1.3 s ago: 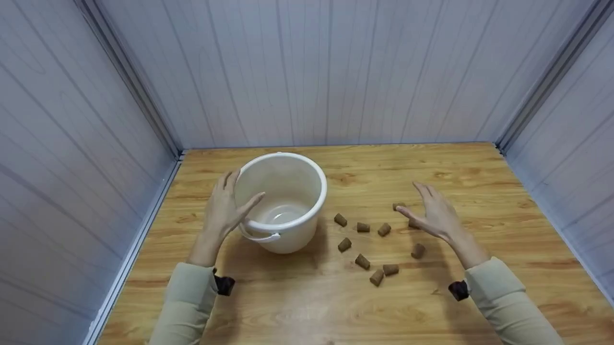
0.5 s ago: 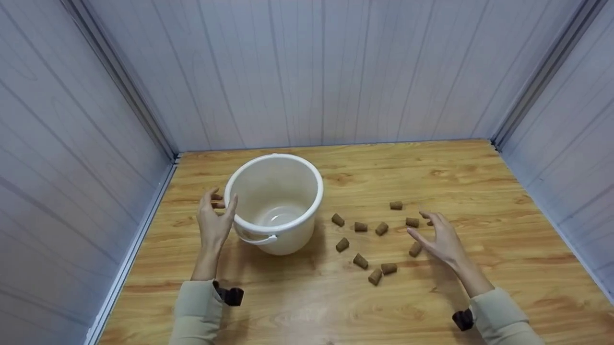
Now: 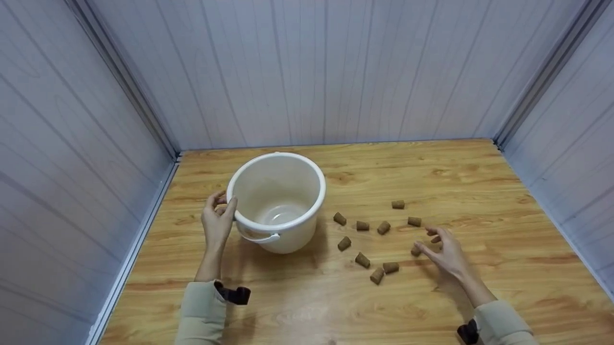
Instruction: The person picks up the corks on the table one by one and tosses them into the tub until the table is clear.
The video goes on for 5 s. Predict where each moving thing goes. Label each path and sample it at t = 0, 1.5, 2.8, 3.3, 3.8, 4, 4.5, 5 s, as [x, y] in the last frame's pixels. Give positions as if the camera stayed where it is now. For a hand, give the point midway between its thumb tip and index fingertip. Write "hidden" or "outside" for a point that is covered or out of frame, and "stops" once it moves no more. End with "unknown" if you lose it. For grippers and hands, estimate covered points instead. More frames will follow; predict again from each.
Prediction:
brown cork: [416, 250] [415, 242] [354, 198] [327, 185] [304, 180] [299, 180] hidden hidden
right hand: [418, 235] [411, 242] [350, 201] [323, 188] [301, 182] [296, 182] [298, 177] [316, 181]

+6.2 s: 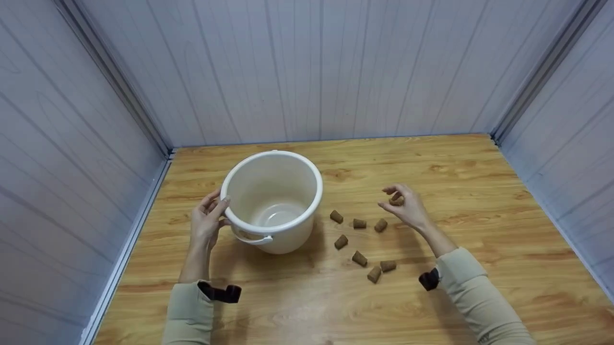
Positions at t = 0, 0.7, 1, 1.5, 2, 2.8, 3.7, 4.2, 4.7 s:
brown cork: [412, 219] [412, 219] [412, 219] [412, 218] [411, 217] [411, 216] [382, 195] [356, 184] [322, 180]
right hand: [378, 196] [399, 204] [406, 209] [411, 219] [412, 218] [413, 217] [384, 198] [358, 186] [325, 183]

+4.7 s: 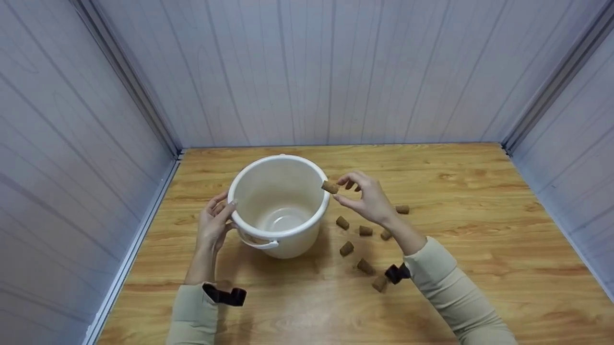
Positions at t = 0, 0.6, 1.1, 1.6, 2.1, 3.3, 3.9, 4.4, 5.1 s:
brown cork: [330, 187] [296, 187] [284, 190] [268, 219] stops
right hand: [332, 189] [300, 188] [288, 187] [298, 181] [321, 175] [378, 177] [394, 191] [402, 199] [400, 206]

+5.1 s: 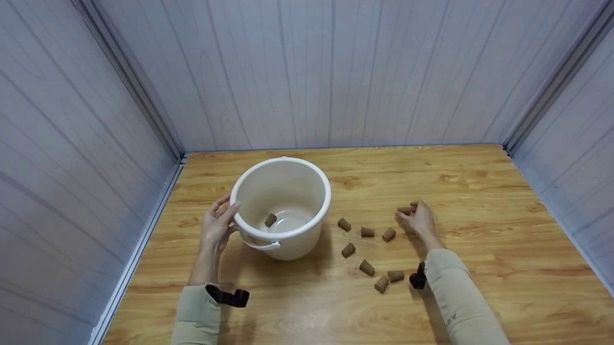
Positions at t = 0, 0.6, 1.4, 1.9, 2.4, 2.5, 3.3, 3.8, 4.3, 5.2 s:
brown cork: [405, 210] [404, 211] [404, 208] [393, 204] [374, 197] [370, 195] [340, 188] [320, 189] [310, 190] [265, 227]
right hand: [402, 207] [403, 208] [402, 206] [391, 202] [372, 196] [367, 195] [337, 186] [316, 188] [307, 190] [324, 190]

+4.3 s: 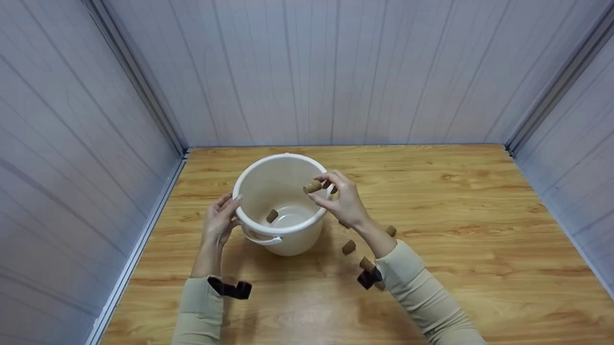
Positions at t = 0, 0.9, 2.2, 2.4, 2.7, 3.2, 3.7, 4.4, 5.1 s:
brown cork: [312, 187] [267, 223] stops
brown cork: [395, 273] [395, 273] [395, 273] [395, 273] [395, 273] [395, 273] [395, 273] [397, 274] [389, 251]
right hand: [309, 186] [325, 186] [380, 224] [384, 234] [389, 246] [388, 259] [386, 272] [388, 275] [380, 252]

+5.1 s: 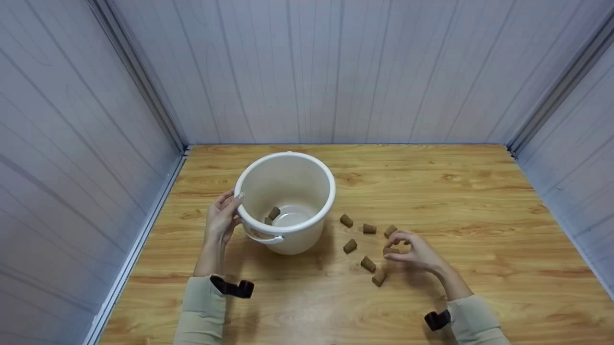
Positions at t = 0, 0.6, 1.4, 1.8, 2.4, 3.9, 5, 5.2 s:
brown cork: [391, 251] [376, 224] [346, 197] [327, 191] hidden [295, 206] stops
right hand: [382, 252] [368, 223] [336, 197] [317, 190] [305, 182] [362, 192] [390, 219] [390, 221]

